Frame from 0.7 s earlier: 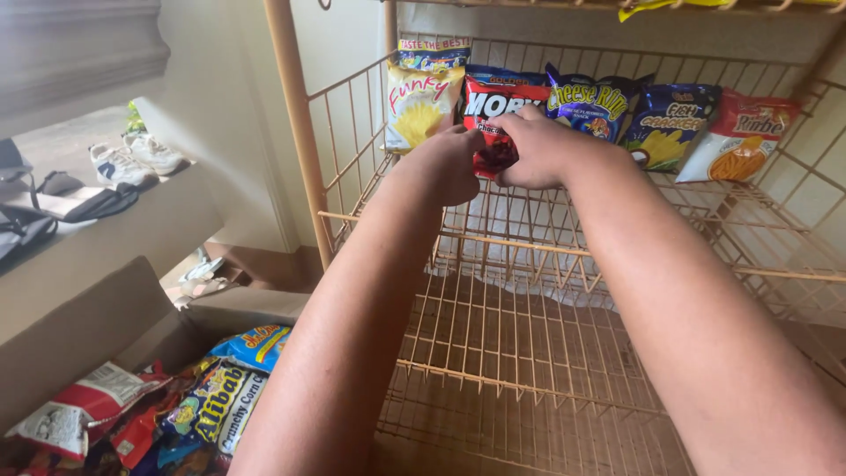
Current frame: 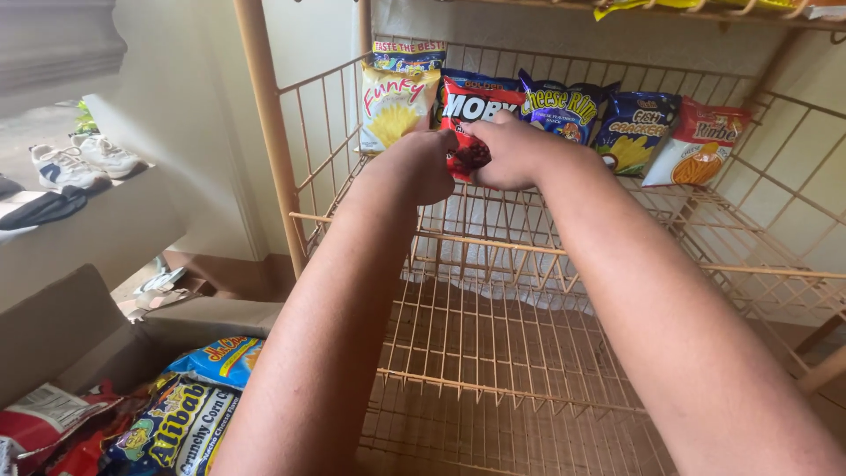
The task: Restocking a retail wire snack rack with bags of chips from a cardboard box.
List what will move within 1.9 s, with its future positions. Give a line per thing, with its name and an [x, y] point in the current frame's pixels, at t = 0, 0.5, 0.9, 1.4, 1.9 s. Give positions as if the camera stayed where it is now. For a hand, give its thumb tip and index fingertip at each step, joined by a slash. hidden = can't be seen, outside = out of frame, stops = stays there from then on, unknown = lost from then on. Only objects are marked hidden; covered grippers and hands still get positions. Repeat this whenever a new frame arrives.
red Moby snack bag: [475, 126] [476, 131] [477, 135] [394, 170] [394, 170]
left hand: [434, 177]/[456, 148] [430, 171]/[446, 138] [434, 160]/[442, 143] [233, 274]/[257, 254] [122, 456]/[116, 446]
right hand: [469, 184]/[464, 132] [474, 163]/[468, 134] [472, 172]/[474, 165] [371, 127]/[375, 128] [235, 392]/[235, 381]

